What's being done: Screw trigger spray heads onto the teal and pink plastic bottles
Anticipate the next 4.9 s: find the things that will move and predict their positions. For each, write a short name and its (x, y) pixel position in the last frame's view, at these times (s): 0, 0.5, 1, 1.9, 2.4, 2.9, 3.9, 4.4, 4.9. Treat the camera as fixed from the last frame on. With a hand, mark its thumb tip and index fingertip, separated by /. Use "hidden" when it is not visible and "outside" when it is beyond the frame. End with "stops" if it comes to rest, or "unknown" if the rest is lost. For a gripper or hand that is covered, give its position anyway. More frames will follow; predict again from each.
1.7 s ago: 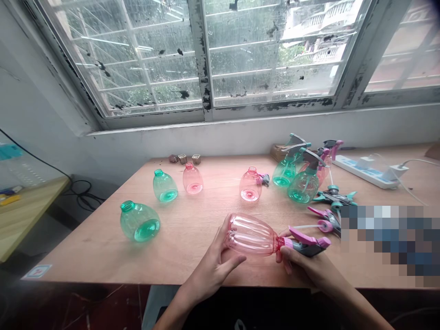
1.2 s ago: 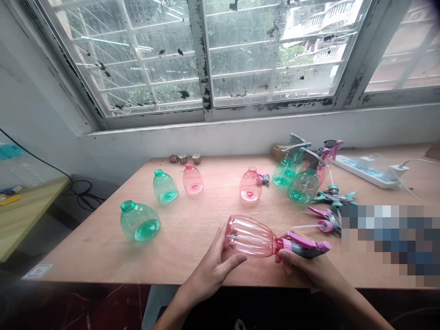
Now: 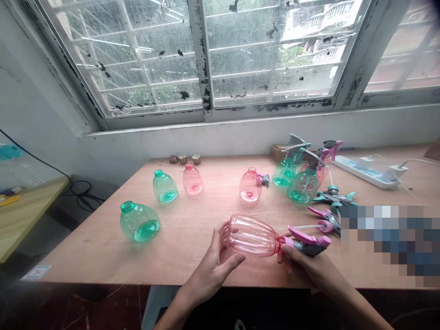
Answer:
pink and grey trigger spray head: (307, 242) (309, 241) (308, 241) (310, 242) (308, 242) (312, 238) (306, 252) (312, 236) (311, 238)
left hand: (242, 254)/(232, 222) (242, 252)/(233, 218) (239, 247)/(234, 226) (240, 248)/(233, 217) (233, 238)/(235, 233) (239, 246)/(238, 233) (230, 241)/(230, 221) (248, 268)/(231, 217) (248, 267)/(230, 217)
right hand: (279, 243)/(282, 260) (280, 242)/(282, 259) (281, 240)/(281, 254) (281, 241)/(280, 251) (278, 243)/(282, 258) (283, 238)/(284, 249) (275, 252)/(279, 253) (284, 238)/(287, 253) (283, 240)/(285, 257)

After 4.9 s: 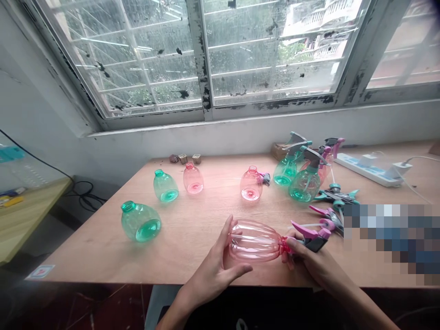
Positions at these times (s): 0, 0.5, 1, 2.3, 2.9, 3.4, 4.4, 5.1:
pink and grey trigger spray head: (311, 237) (309, 238) (308, 238) (312, 232) (310, 234) (310, 235) (310, 243) (307, 245)
left hand: (249, 266)/(230, 216) (247, 261)/(229, 216) (246, 258)/(232, 218) (246, 261)/(235, 219) (249, 264)/(234, 219) (243, 254)/(233, 220) (246, 261)/(229, 217) (244, 257)/(231, 219)
right hand: (284, 239)/(286, 256) (282, 238)/(286, 257) (281, 236)/(283, 257) (287, 229)/(287, 249) (285, 231)/(288, 253) (285, 231)/(289, 260) (283, 238)/(291, 267) (281, 241)/(290, 266)

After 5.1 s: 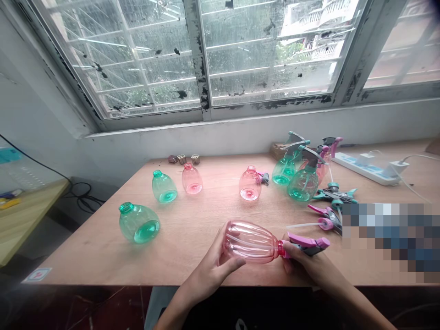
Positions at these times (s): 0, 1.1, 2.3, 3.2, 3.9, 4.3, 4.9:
left hand: (243, 257)/(230, 219) (248, 269)/(232, 219) (247, 265)/(231, 219) unknown

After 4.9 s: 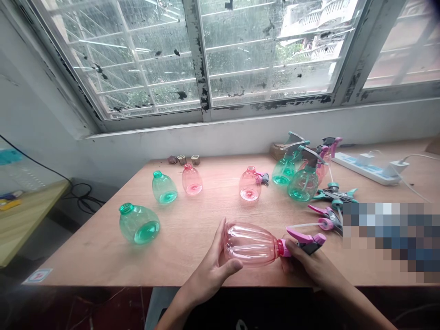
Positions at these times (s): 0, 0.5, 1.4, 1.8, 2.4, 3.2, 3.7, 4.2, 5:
pink ribbed plastic bottle: (252, 244) (251, 242) (251, 256) (253, 247) (285, 194) (275, 187) stops
pink and grey trigger spray head: (305, 242) (305, 245) (302, 244) (303, 232) (293, 164) (279, 156) stops
pink ribbed plastic bottle: (250, 185) (250, 185) (250, 185) (250, 185) (250, 185) (250, 185) (252, 183) (247, 195) (259, 237)
pink and grey trigger spray head: (328, 217) (328, 217) (328, 217) (328, 217) (328, 217) (328, 217) (314, 226) (296, 235) (301, 244)
left hand: (240, 261)/(226, 218) (243, 265)/(227, 218) (258, 289)/(238, 232) (248, 266)/(231, 222) (245, 260)/(241, 231) (248, 255)/(241, 227) (263, 192)/(251, 165) (249, 195)/(241, 185) (259, 260)/(260, 220)
right hand: (282, 237)/(289, 267) (279, 240)/(283, 263) (282, 236)/(269, 230) (288, 240)/(293, 257) (287, 172)/(295, 177) (308, 193)/(309, 192) (320, 256)/(313, 230) (305, 257)/(292, 237) (309, 253)/(300, 234)

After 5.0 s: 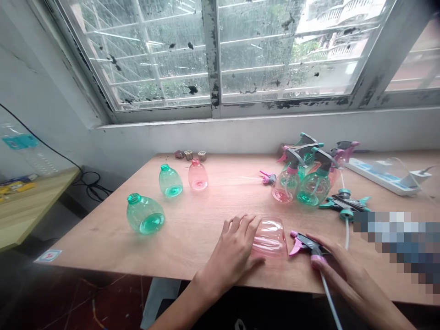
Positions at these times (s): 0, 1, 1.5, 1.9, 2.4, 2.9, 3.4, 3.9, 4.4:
pink ribbed plastic bottle: (265, 237) (216, 213) (258, 236) (257, 240) (258, 241) stops
pink and grey trigger spray head: (309, 247) (353, 286) (322, 261) (314, 242) (318, 257) (319, 254) (320, 253) (323, 248) (320, 244)
left hand: (263, 260)/(267, 220) (206, 208)/(214, 204) (257, 262)/(236, 218) (250, 252)/(230, 215) (256, 269)/(234, 213) (257, 269)/(237, 215) (256, 271)/(238, 219) (256, 274)/(238, 216) (254, 272)/(235, 215)
right hand: (315, 258)/(307, 237) (331, 267)/(344, 270) (296, 246)/(291, 241) (294, 236)/(287, 244) (285, 254)/(286, 246) (284, 249)/(289, 249) (284, 250)/(291, 249) (289, 241)/(293, 250) (289, 242)/(292, 253)

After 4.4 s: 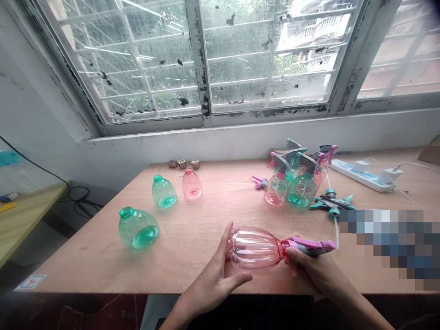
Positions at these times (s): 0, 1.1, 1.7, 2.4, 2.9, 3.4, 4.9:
left hand: (250, 280)/(230, 223) (249, 277)/(233, 226) (251, 276)/(232, 224) (250, 278)/(231, 225) (251, 277)/(233, 224) (250, 279)/(233, 225) (254, 290)/(229, 224)
right hand: (283, 246)/(287, 257) (283, 245)/(284, 245) (282, 247)/(283, 248) (285, 245)/(287, 251) (284, 244)/(286, 251) (283, 244)/(290, 257) (281, 251)/(284, 253)

